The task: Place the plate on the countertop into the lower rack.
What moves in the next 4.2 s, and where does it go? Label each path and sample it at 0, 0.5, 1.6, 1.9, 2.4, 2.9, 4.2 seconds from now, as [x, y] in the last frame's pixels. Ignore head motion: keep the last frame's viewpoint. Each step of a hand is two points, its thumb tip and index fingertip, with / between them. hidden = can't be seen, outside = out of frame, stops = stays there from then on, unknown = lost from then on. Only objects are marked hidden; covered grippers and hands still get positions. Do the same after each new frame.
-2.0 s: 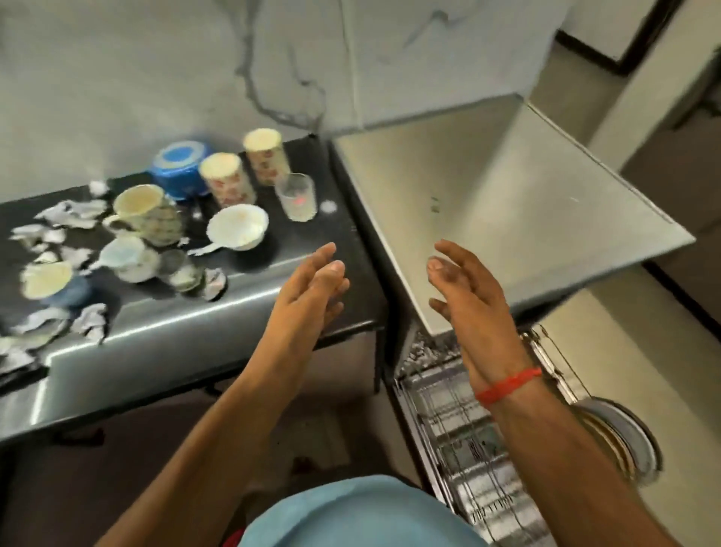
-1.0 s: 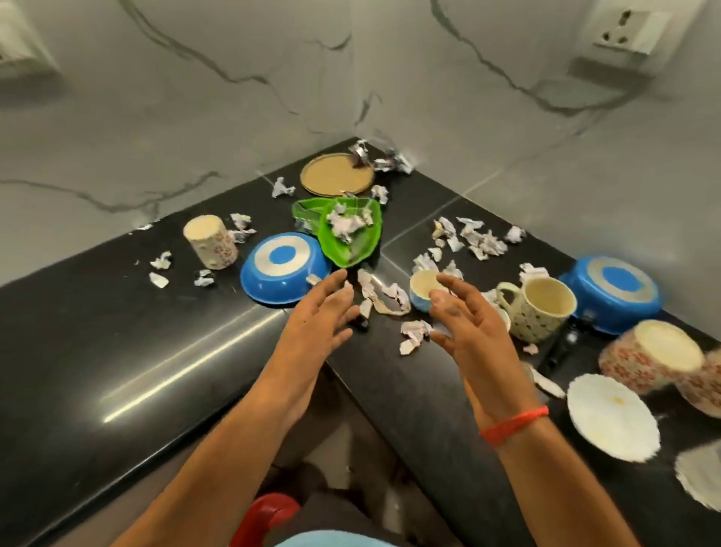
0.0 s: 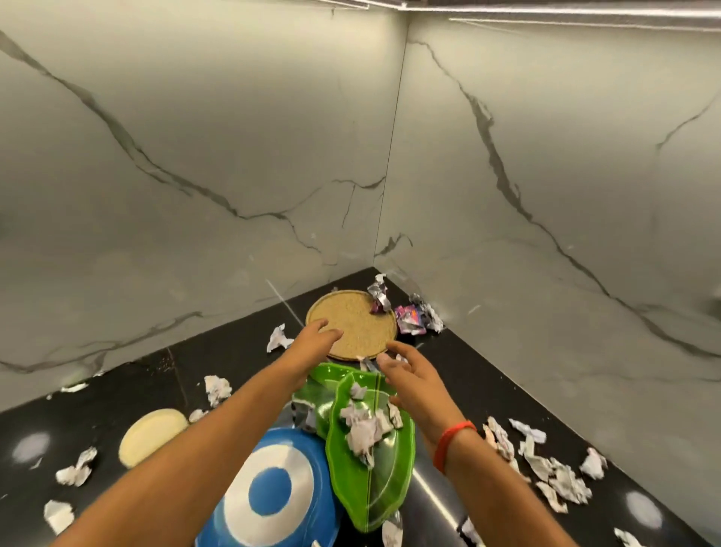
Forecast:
round tan speckled plate: [351, 325] [354, 322] [443, 384] outside outside hidden hidden
left hand: [341, 329]/[328, 319] [334, 317]/[316, 314] [395, 338]/[411, 351] [483, 470]/[519, 490] outside unknown
right hand: [380, 356]/[383, 340] [374, 322]/[378, 318] [557, 390]/[514, 382] outside unknown

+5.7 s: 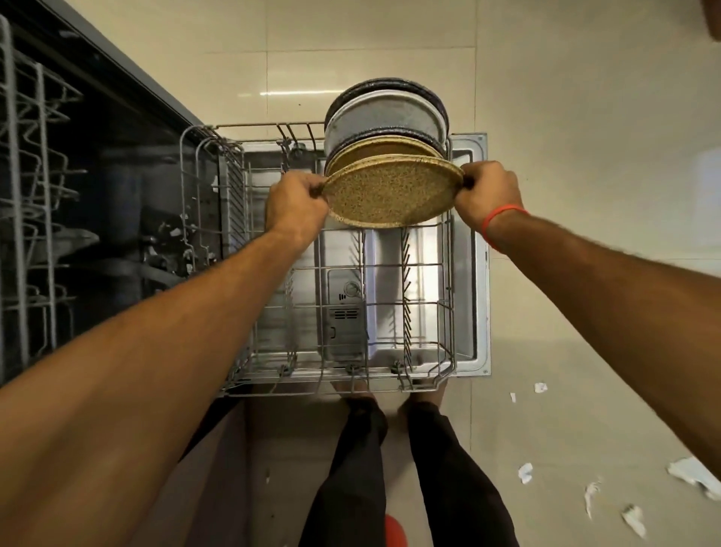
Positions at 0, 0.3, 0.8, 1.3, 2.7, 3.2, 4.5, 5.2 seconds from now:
round tan speckled plate: [392, 192] [391, 201] [385, 217] [384, 217] [389, 240] stops
left hand: [328, 195]/[338, 184] [328, 203]/[337, 192] [337, 212]/[342, 209] [340, 222]/[325, 187] unknown
right hand: [466, 189]/[449, 187] [456, 199]/[443, 193] [441, 204]/[430, 196] [429, 218]/[443, 186] unknown

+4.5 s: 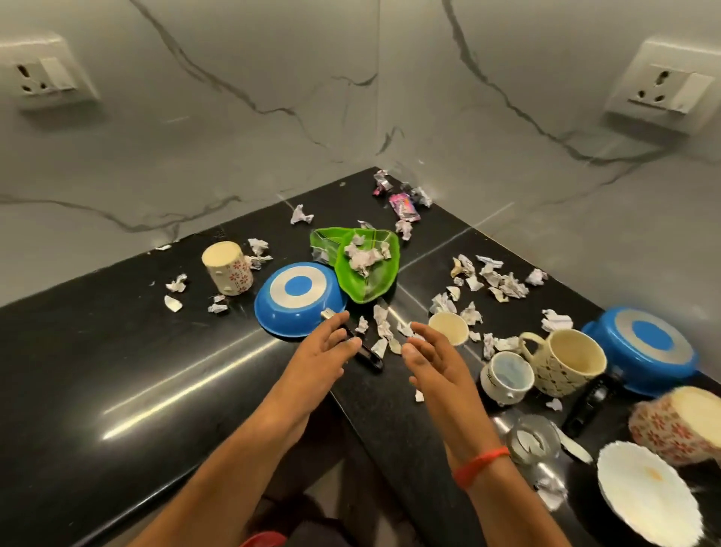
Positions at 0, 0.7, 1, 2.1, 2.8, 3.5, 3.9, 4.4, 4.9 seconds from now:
green leaf-shaped plate: [367, 265] [363, 257] [365, 253] [481, 244] outside hidden hidden hidden outside
left hand: [359, 337]/[352, 307] [364, 294]/[369, 276] [363, 302]/[363, 297] [423, 283]/[431, 253] outside unknown
right hand: [404, 345]/[406, 323] [369, 282]/[371, 282] [374, 272]/[394, 281] [518, 258]/[507, 272] outside unknown

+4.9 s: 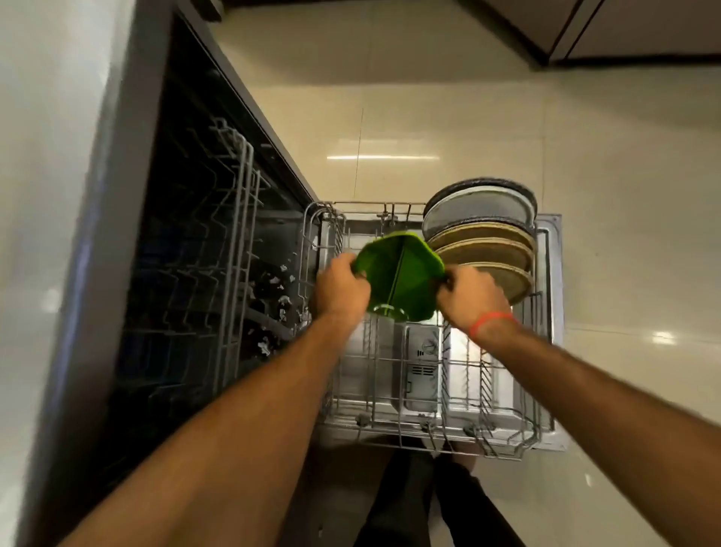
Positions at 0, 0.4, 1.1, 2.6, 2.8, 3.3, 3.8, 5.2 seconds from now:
green leaf-shaped plate: [399, 276] [361, 193] [344, 191] [361, 213] stops
left hand: [357, 272]/[363, 264] [326, 198]/[332, 190] [315, 202]/[322, 195] [328, 221]/[328, 209] [329, 226]/[320, 208] [322, 232]/[314, 217] [329, 208]/[334, 204] unknown
right hand: [437, 287]/[433, 284] [394, 198]/[388, 195] [382, 189]/[370, 186] [390, 219]/[392, 191] [391, 223]/[398, 191] [385, 214]/[388, 188] [381, 206]/[378, 201] unknown

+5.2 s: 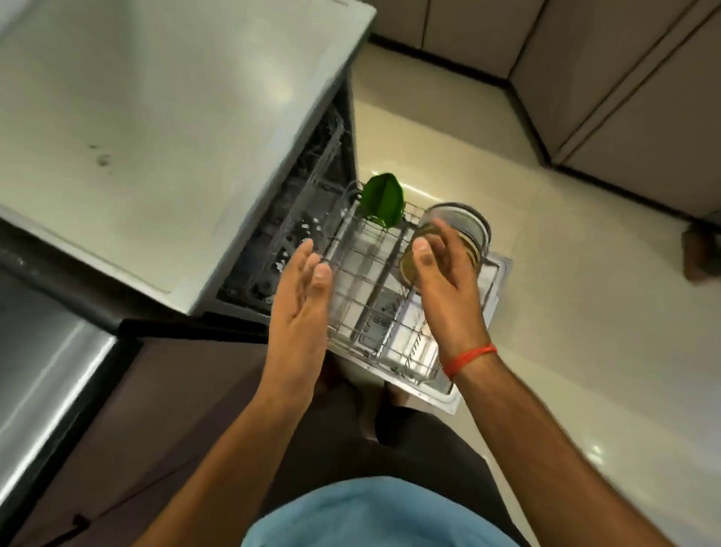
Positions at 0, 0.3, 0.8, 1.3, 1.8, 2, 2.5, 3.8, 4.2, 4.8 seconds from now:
left hand: [326, 267]/[314, 236] [79, 333]/[89, 286] outside outside outside outside outside unknown
right hand: [419, 239]/[431, 213] [198, 257]/[202, 208] outside outside unknown

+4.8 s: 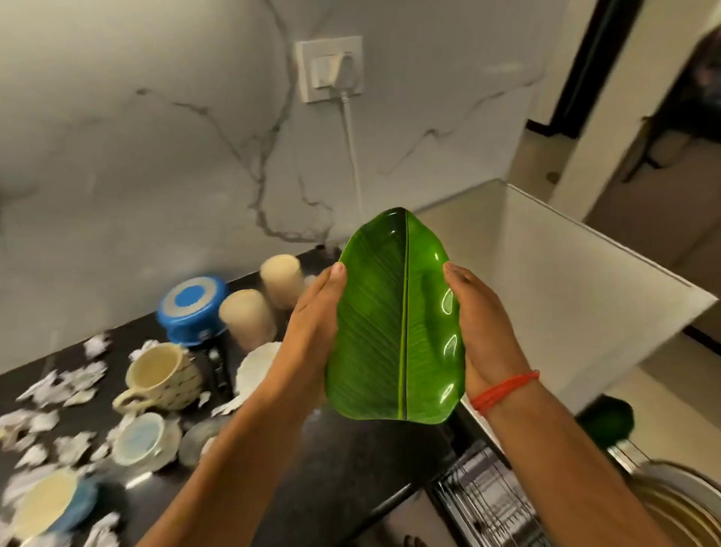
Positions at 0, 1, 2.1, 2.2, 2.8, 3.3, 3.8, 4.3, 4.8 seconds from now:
green leaf-shaped plate: [395, 319] outside [615, 429] [615, 423] [612, 418] [606, 427] [602, 432] [616, 433] [616, 433]
left hand: [341, 265]/[362, 267] [690, 474]/[710, 485] [583, 408]/[585, 410] [582, 401]/[586, 403] [575, 401]/[584, 398] [569, 407]/[577, 409] [571, 412]/[576, 413] [586, 433]/[574, 415] [630, 501]/[615, 484]
right hand: [439, 257]/[420, 275] outside [639, 453]/[631, 449] [637, 444]/[633, 442] [634, 440]/[629, 438] [623, 449]/[621, 447] [609, 457]/[610, 455] [613, 459]/[625, 458] [651, 513]/[655, 510]

